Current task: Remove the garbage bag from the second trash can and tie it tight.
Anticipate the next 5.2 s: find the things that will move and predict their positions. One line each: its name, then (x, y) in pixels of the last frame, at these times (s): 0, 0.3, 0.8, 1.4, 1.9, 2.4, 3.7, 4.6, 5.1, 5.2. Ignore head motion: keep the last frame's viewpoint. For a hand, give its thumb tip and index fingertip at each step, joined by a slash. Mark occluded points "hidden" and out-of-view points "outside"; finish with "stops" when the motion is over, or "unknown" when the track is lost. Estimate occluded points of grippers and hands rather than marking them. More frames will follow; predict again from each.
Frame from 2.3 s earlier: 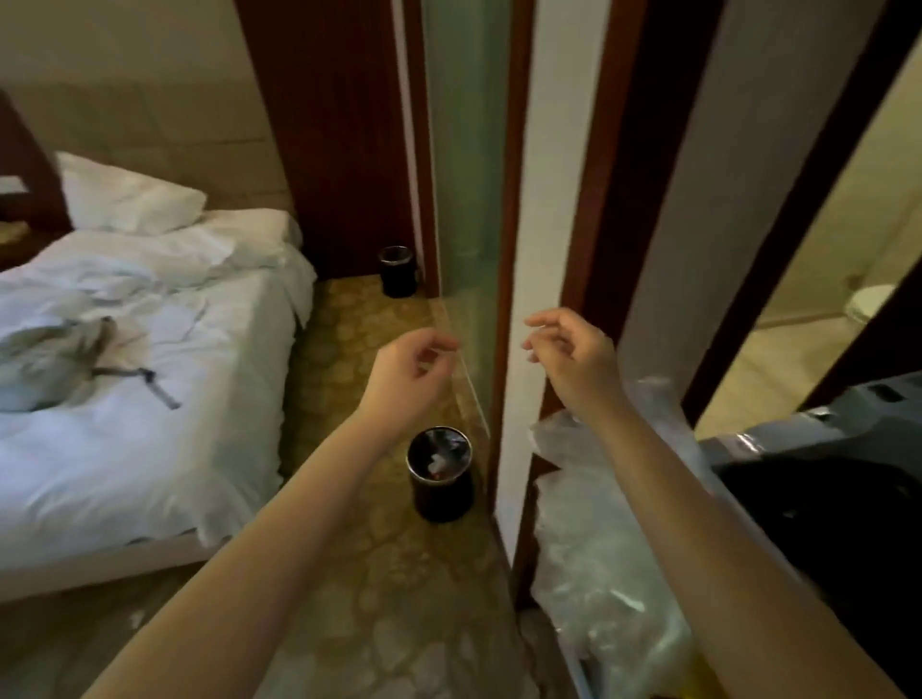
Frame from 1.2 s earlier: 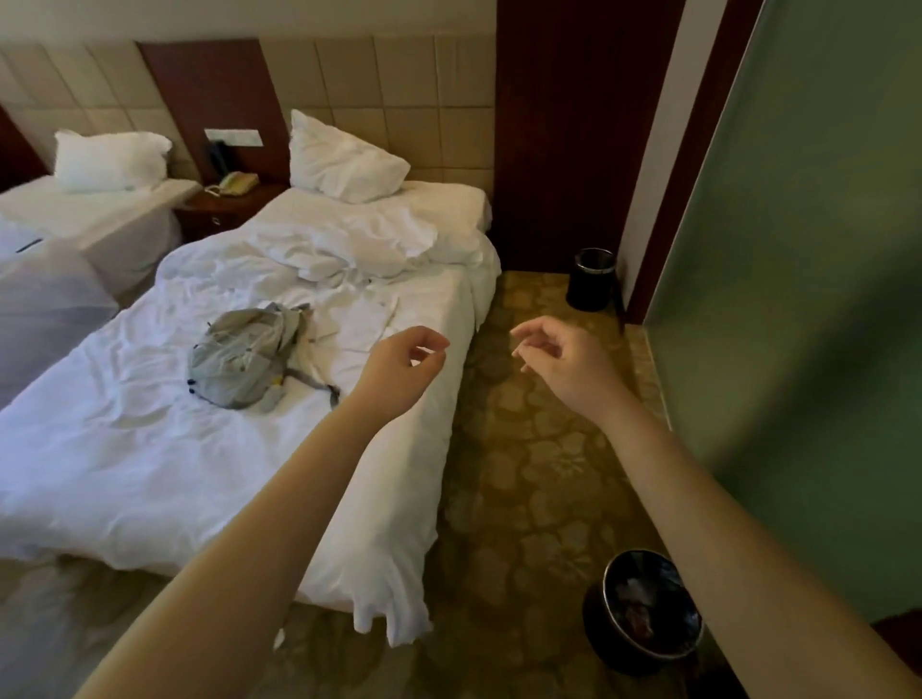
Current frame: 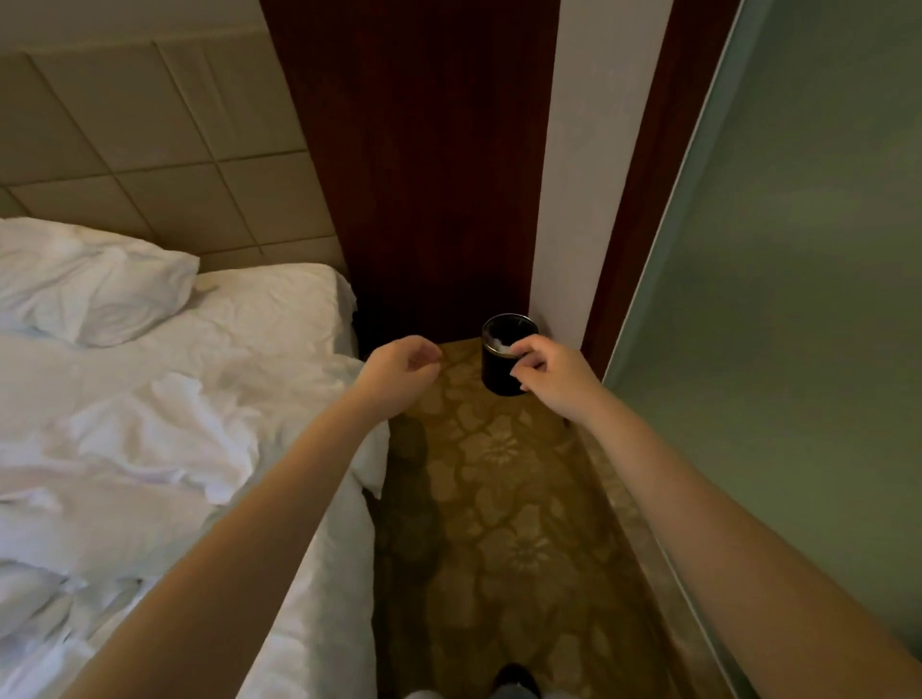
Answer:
black trash can sleeve with silver rim: (504, 356) (504, 356) (504, 356) (504, 356) (504, 356) (504, 356) (513, 355) (520, 307) (536, 376) (538, 397)
left hand: (438, 361)/(442, 350) (421, 280)/(425, 276) (450, 200)/(455, 202) (504, 202)/(506, 207) (509, 254)/(511, 257) (470, 274)/(474, 277) (496, 324)/(507, 320) (495, 272)/(506, 269) (513, 326)/(529, 324) (518, 345)/(535, 344)
right hand: (513, 366)/(504, 352) (482, 284)/(475, 280) (482, 207)/(482, 204) (523, 210)/(525, 209) (521, 258)/(524, 263) (476, 281)/(484, 281) (513, 352)/(531, 357) (514, 307)/(530, 303) (513, 373)/(526, 380) (514, 395)/(527, 402)

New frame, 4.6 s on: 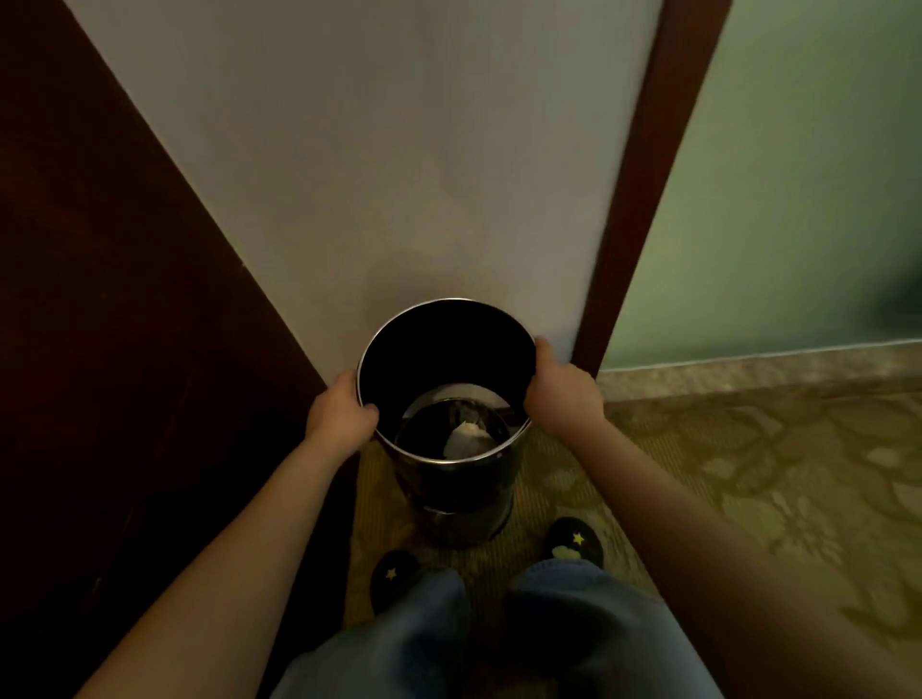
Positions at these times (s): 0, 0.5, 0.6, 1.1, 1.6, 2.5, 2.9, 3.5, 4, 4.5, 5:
black trash can sleeve with silver rim: (451, 392) (640, 405) (664, 419) (708, 442) (721, 435) (737, 439) stops
translucent garbage bag with tissues: (461, 435) (461, 435) (461, 435) (461, 435) (461, 435) (461, 435) (455, 460) (453, 456) (483, 465) (480, 469) (478, 471)
left hand: (371, 405)/(368, 376) (582, 401)/(581, 365) (614, 409)/(615, 374) (695, 436)/(673, 399) (709, 453)/(686, 419) (420, 460)/(391, 440) (411, 458)/(400, 451) (409, 455)/(410, 461) (495, 453)/(491, 429) (507, 411)/(501, 399) (499, 416)/(495, 415)
right hand: (536, 381)/(538, 339) (765, 426)/(775, 401) (790, 443)/(799, 419) (804, 492)/(819, 465) (760, 470)/(796, 470) (498, 444)/(518, 429) (495, 446)/(507, 438) (503, 446)/(504, 451) (513, 483)/(507, 482) (545, 448)/(546, 454) (516, 460)/(517, 463)

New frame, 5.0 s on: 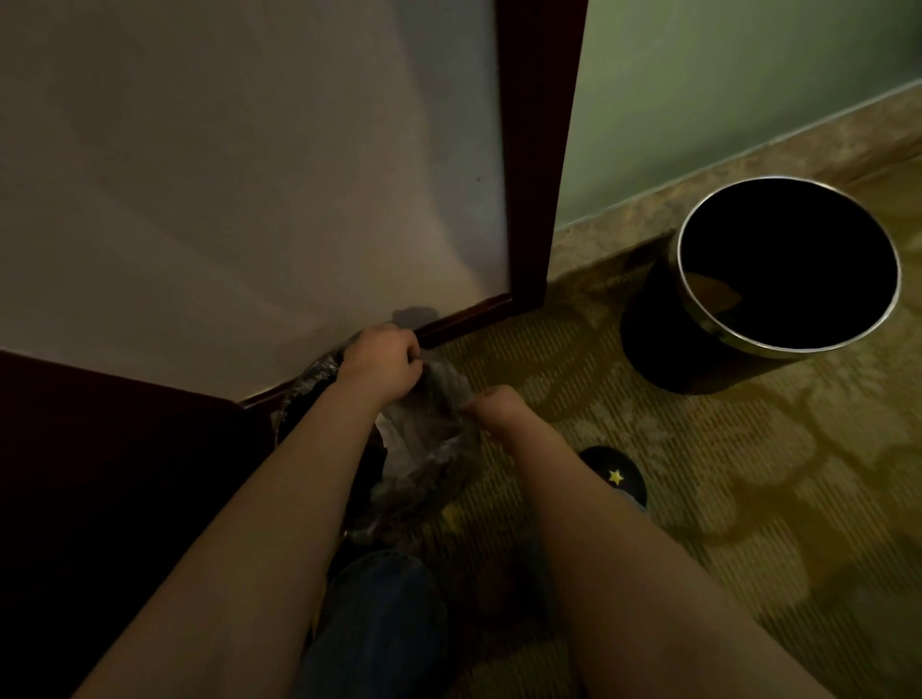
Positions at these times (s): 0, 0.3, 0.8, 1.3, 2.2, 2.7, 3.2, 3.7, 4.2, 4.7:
translucent garbage bag with tissues: (411, 444) (416, 438) (406, 429) (348, 468) (334, 513) (379, 459) (345, 456) (360, 442) (351, 443) (345, 450)
left hand: (419, 354)/(414, 353) (412, 357)/(408, 347) (392, 367)/(381, 363) (265, 364)/(254, 396) (352, 353)/(343, 379) (361, 484)/(352, 459) (221, 416)/(222, 436) (288, 461)/(297, 464) (197, 423)/(178, 431) (304, 456)/(324, 417)
right hand: (463, 406)/(464, 413) (476, 369)/(469, 363) (462, 322)/(460, 326) (390, 412)/(421, 375) (316, 437)/(332, 447) (370, 381)/(383, 405) (392, 404)/(403, 393) (400, 385)/(431, 329) (330, 495)/(349, 477) (344, 493)/(346, 511)

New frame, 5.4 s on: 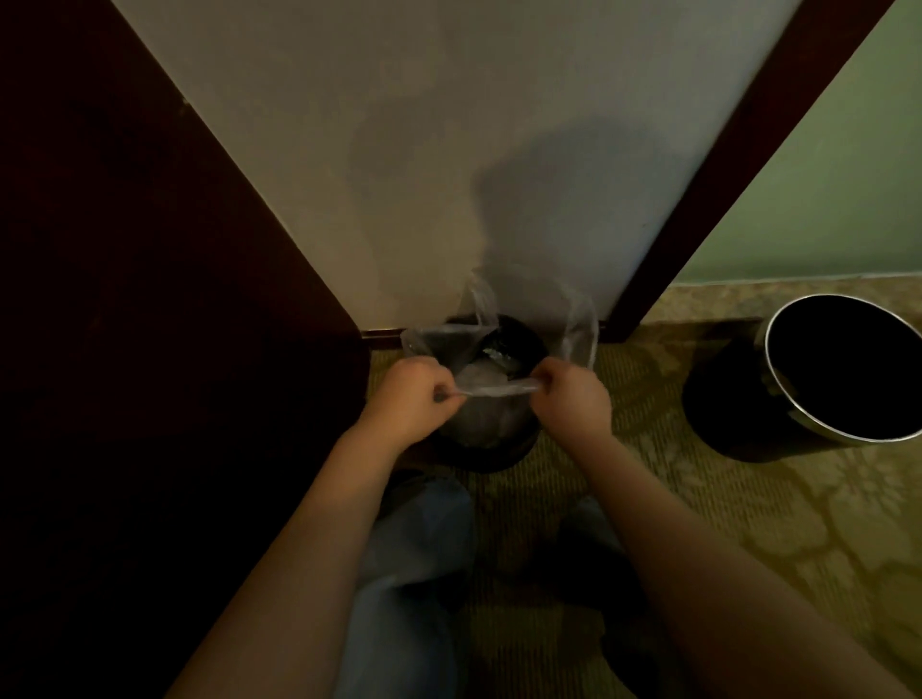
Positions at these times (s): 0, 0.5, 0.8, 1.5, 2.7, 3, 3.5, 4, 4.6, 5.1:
translucent garbage bag with tissues: (494, 378) (482, 395) (476, 392) (490, 384) (493, 401) (483, 394) (504, 394) (517, 399) (521, 393) (501, 396)
left hand: (463, 397)/(454, 403) (445, 438)/(433, 441) (432, 386)/(423, 395) (433, 347)/(439, 361) (407, 386)/(405, 398) (474, 338)/(477, 334) (495, 377)/(498, 353) (553, 389)/(554, 353) (526, 354)/(515, 345) (493, 335)/(488, 361)
right hand: (541, 376)/(535, 374) (447, 389)/(403, 311) (462, 384)/(475, 390) (516, 374)/(517, 373) (562, 340)/(561, 346) (523, 393)/(526, 377) (533, 354)/(543, 354) (521, 348)/(498, 328) (522, 345)/(529, 357) (515, 370)/(503, 378)

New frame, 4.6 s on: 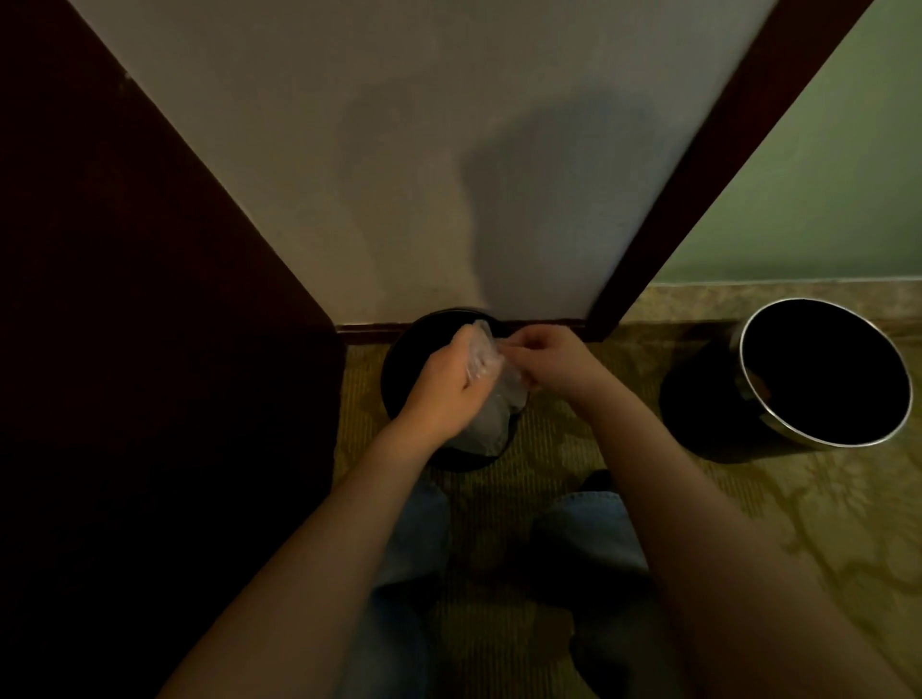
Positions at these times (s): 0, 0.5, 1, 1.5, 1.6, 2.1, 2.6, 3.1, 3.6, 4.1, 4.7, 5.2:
translucent garbage bag with tissues: (490, 395) (468, 397) (462, 392) (465, 396) (463, 396) (465, 394) (468, 392) (466, 389) (461, 395) (476, 387) (552, 359) (605, 373)
left hand: (496, 355)/(485, 345) (462, 334)/(458, 361) (447, 331)/(463, 345) (475, 371)/(472, 355) (478, 380)/(476, 360) (461, 351)/(468, 331) (470, 335)/(476, 339) (434, 341)/(439, 337) (400, 392)/(390, 383) (457, 371)/(452, 380) (600, 304)/(581, 303) (630, 326)/(624, 329)
right hand: (492, 345)/(499, 358) (484, 371)/(472, 379) (467, 372)/(485, 380) (491, 371)/(483, 333) (483, 385)/(473, 354) (483, 364)/(489, 371) (496, 335)/(491, 290) (526, 338)/(515, 339) (539, 365)/(528, 370) (545, 341)/(529, 340) (647, 301)/(654, 271) (687, 338)/(688, 344)

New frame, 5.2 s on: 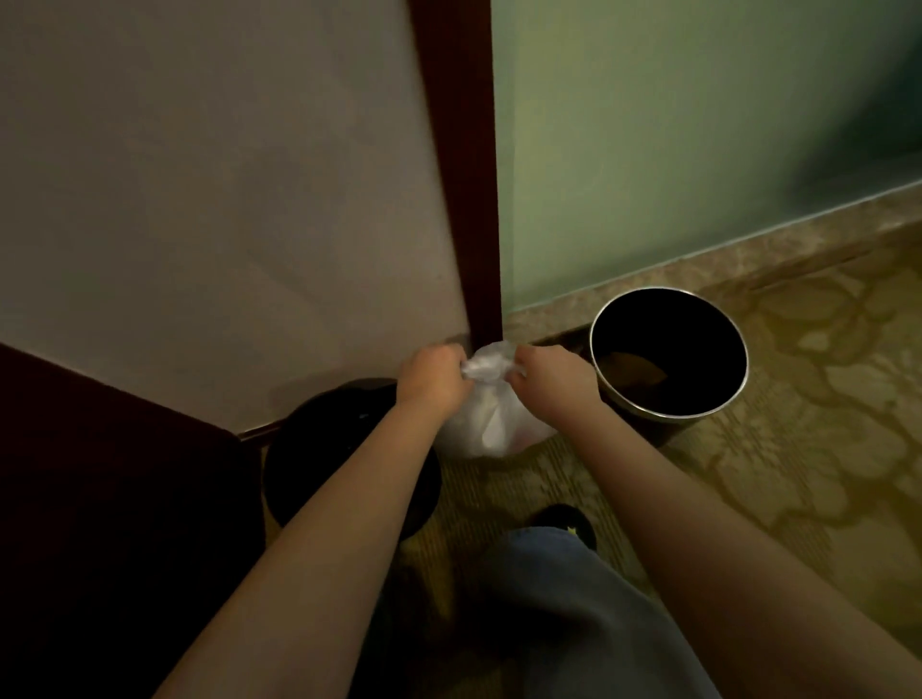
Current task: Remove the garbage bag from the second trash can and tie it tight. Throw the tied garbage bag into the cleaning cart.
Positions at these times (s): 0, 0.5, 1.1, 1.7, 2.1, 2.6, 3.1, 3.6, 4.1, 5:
translucent garbage bag with tissues: (491, 406) (495, 429) (499, 427) (499, 427) (499, 427) (499, 427) (499, 427) hidden hidden hidden
left hand: (463, 368)/(462, 371) (481, 387)/(462, 378) (416, 369)/(401, 351) unknown
right hand: (513, 364)/(520, 369) (513, 394)/(511, 367) (525, 368)/(525, 360) unknown

